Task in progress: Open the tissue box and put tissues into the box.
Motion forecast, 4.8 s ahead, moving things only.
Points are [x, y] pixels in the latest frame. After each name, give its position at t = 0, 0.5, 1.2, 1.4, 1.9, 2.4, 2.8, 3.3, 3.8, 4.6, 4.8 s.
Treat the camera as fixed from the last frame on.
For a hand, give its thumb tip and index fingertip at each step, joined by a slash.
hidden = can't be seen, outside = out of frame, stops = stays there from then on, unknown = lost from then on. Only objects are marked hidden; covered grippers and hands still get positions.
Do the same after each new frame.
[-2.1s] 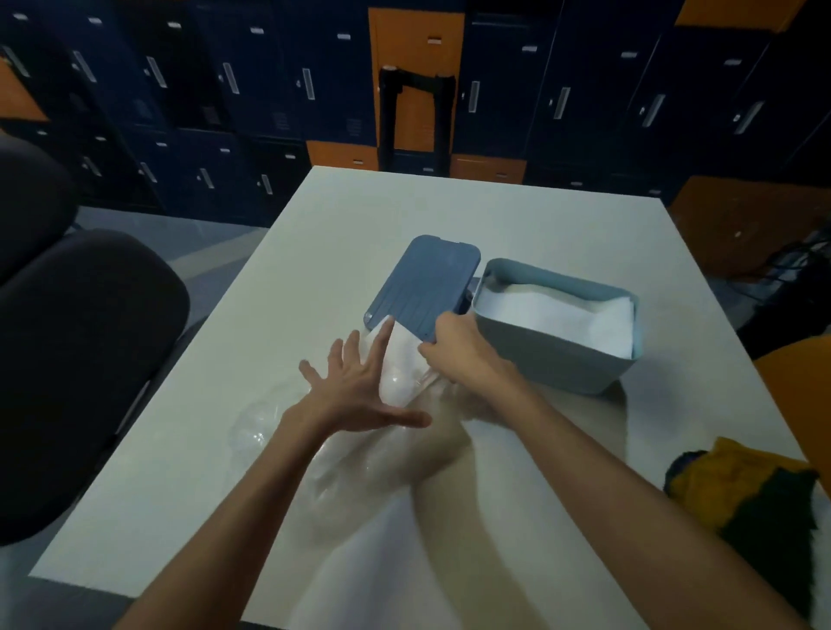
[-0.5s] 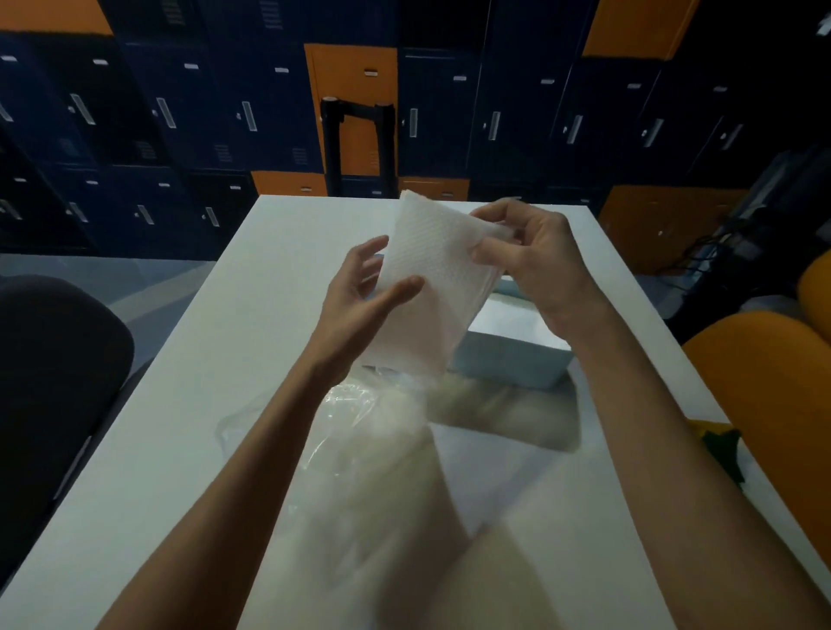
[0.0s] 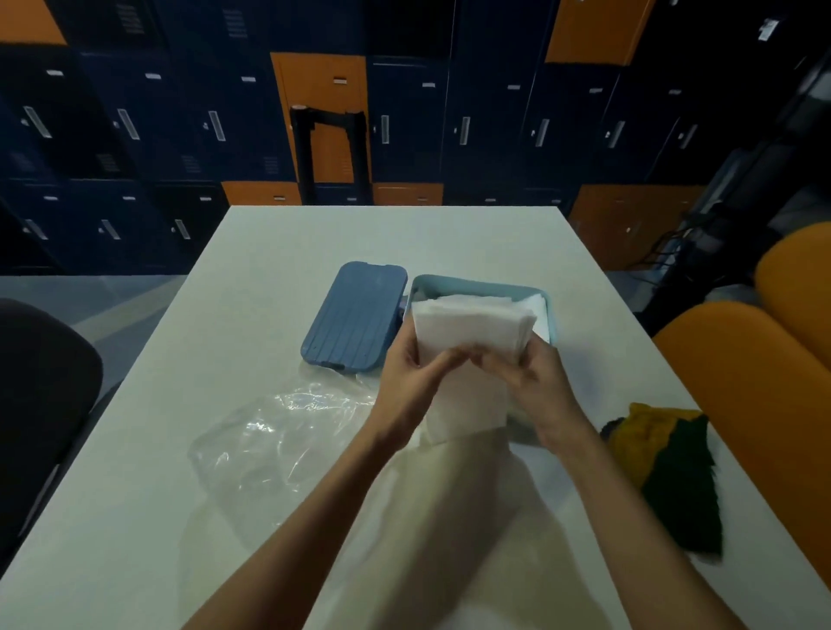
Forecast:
stack of white tissues: [467, 357] [474, 359] [483, 365] [501, 364] [492, 401] [497, 400] [496, 395] [509, 291] [482, 302] [505, 289] [489, 307]
left hand: [471, 345]/[450, 310] [481, 345]/[458, 290] [480, 370]/[480, 351] [456, 372]/[454, 347] [436, 340]/[443, 358] [453, 355]/[449, 336] [436, 396]/[432, 360] [444, 294]/[442, 279] [434, 287]/[410, 272] [451, 289]/[439, 275] [442, 298]/[422, 265]
right hand: [467, 345]/[478, 322] [476, 340]/[491, 299] [517, 334]/[517, 318] [553, 365]/[556, 351] [539, 408]/[544, 383] [548, 417]/[543, 384] [550, 412]/[549, 382] [574, 302]/[571, 285] [541, 301]/[544, 303] [570, 278]/[574, 275] [552, 297]/[555, 304]

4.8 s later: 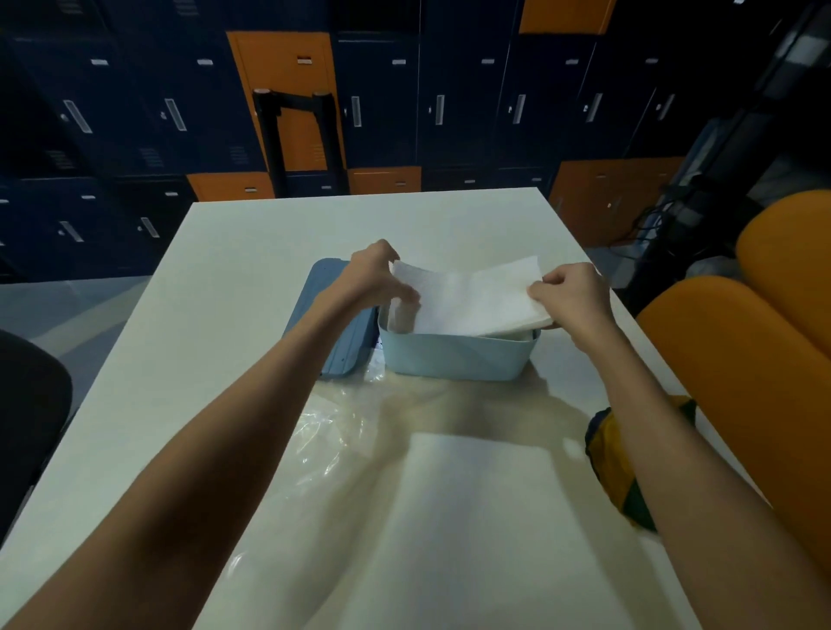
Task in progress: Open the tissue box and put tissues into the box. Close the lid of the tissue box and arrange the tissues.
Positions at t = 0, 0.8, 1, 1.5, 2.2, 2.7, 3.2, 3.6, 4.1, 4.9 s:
stack of white tissues: [470, 300] [459, 313] [459, 312] [460, 317] [448, 318] stops
dark blue ribbed lid: [330, 316] [330, 316] [330, 316] [330, 316] [330, 316] [330, 316] [322, 306] [338, 214] [408, 249] [461, 297]
left hand: [420, 294]/[398, 260] [376, 293]/[389, 284] [379, 300]/[388, 281] [405, 298]/[410, 302] [411, 307]/[417, 279] [311, 288]/[292, 276] [362, 317]/[303, 277] [300, 239]/[259, 251] [359, 268]/[354, 277] [428, 302]/[383, 268]
right hand: [534, 287]/[538, 295] [522, 306]/[529, 297] [520, 300]/[535, 286] [510, 316]/[501, 306] [465, 296]/[471, 280] [374, 225]/[369, 220] [333, 259]/[341, 252] [384, 189]/[391, 170] [472, 234]/[467, 238] [523, 286]/[521, 295]

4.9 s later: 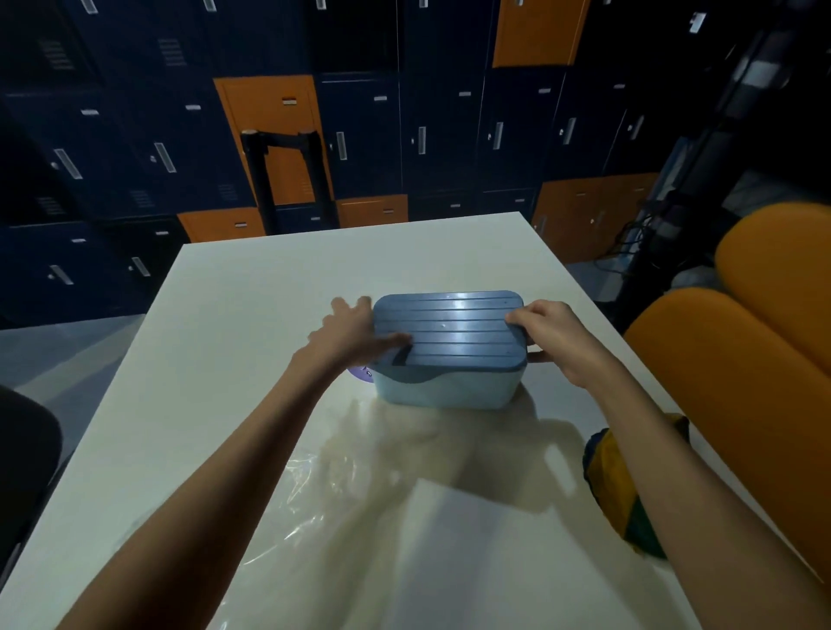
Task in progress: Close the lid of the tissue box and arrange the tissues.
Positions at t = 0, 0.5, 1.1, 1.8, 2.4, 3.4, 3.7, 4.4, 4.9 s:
light blue tissue box: [449, 374] [449, 374] [449, 374] [449, 374] [449, 374] [448, 379] [443, 384] [442, 390] [442, 394]
dark blue ribbed lid: [449, 331] [457, 331] [454, 333] [439, 326] [442, 324] [446, 314] [445, 333] [444, 340] [438, 346]
left hand: [418, 335]/[372, 304] [509, 384]/[530, 291] [517, 377]/[519, 302] [506, 356]/[491, 282] [511, 352]/[494, 279] [502, 327]/[492, 250] [511, 368]/[511, 295] [509, 376]/[509, 306] [516, 369]/[502, 306]
right hand: [510, 314]/[509, 323] [529, 314]/[520, 322] [531, 351]/[518, 335] [521, 344]/[502, 322] [512, 292]/[485, 303] [514, 302]/[488, 309] [514, 311]/[487, 315] [516, 334]/[498, 319] [507, 330]/[486, 318]

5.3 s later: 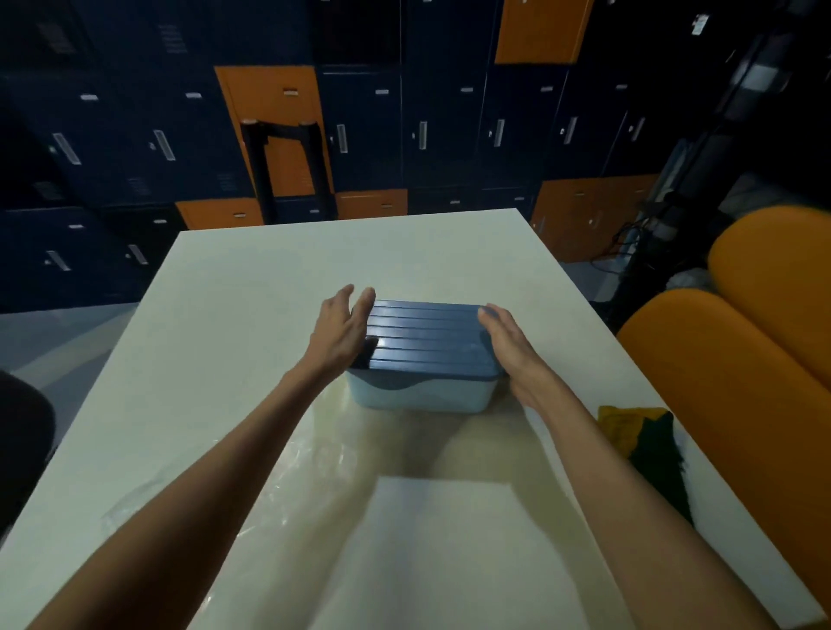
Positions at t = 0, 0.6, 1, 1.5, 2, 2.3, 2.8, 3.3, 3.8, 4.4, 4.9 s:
stack of white tissues: hidden hidden hidden [413, 305] [382, 321] [382, 321] [382, 321] [382, 321] [382, 321] [377, 320] [371, 323]
light blue tissue box: [423, 381] [430, 378] [422, 304] [420, 325] [418, 343] stops
dark blue ribbed lid: [426, 339] [430, 345] [431, 345] [429, 372] [428, 385] [417, 388] stops
left hand: [372, 294]/[357, 287] [392, 334]/[384, 337] [379, 343]/[372, 253] [396, 366]/[357, 288] [415, 348]/[375, 275] [416, 360]/[376, 291] [406, 367]/[378, 296] stops
right hand: [481, 310]/[481, 304] [485, 314]/[467, 331] [500, 276]/[464, 307] [464, 370]/[464, 288] [458, 309]/[440, 290] [432, 323]/[427, 317] [432, 328]/[440, 347] [423, 313]/[443, 319] [419, 324]/[423, 337] [433, 325]/[431, 328] [400, 323]/[404, 332]

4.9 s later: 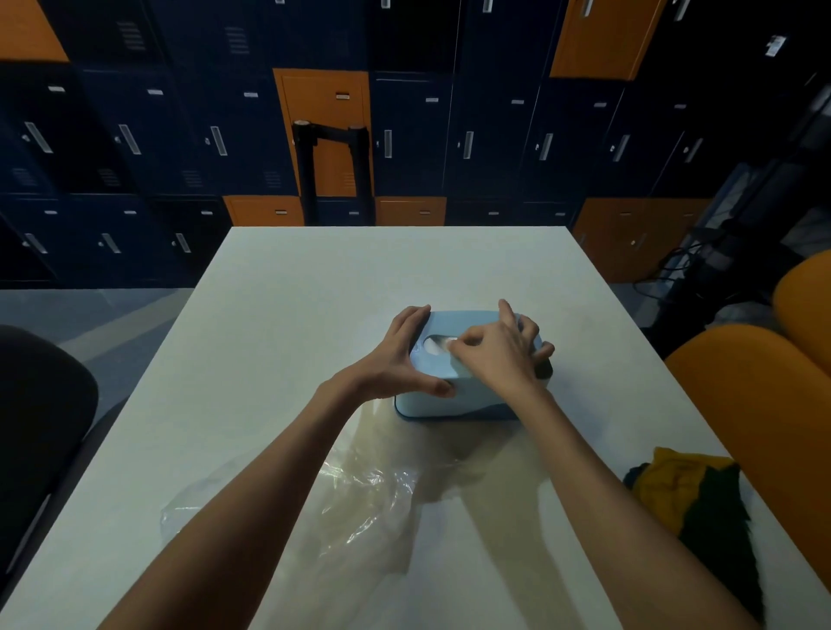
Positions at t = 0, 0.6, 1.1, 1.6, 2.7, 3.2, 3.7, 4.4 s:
stack of white tissues: [439, 346] [470, 347] [487, 350] [507, 344] [507, 350] [501, 350] [478, 350] [472, 348]
left hand: [451, 390]/[427, 310] [462, 343]/[455, 331] [473, 341]/[468, 345] [498, 334]/[485, 336] [498, 338]/[488, 335] [499, 338]/[483, 337] [460, 347]/[449, 341] [441, 343]/[439, 328]
right hand: [451, 341]/[454, 349] [480, 336]/[472, 319] [500, 343]/[502, 321] [503, 338]/[504, 319] [502, 342]/[490, 326] [485, 348]/[492, 342] [490, 341]/[492, 344] [498, 342]/[501, 338]

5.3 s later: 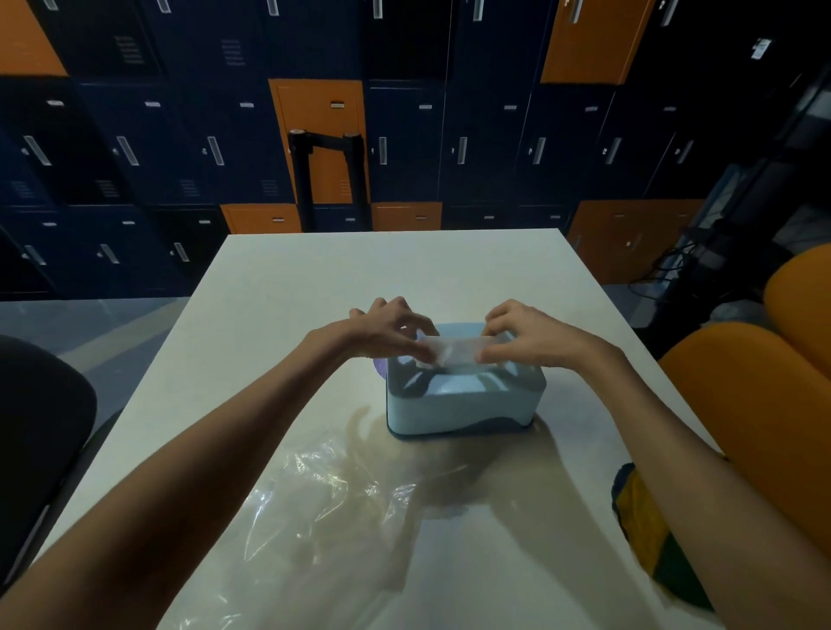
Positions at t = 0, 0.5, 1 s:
left hand: [440, 350]/[436, 342] [442, 336]/[426, 334] [499, 341]/[481, 341]
right hand: [478, 356]/[481, 353] [485, 334]/[488, 347] [492, 342]/[479, 315]

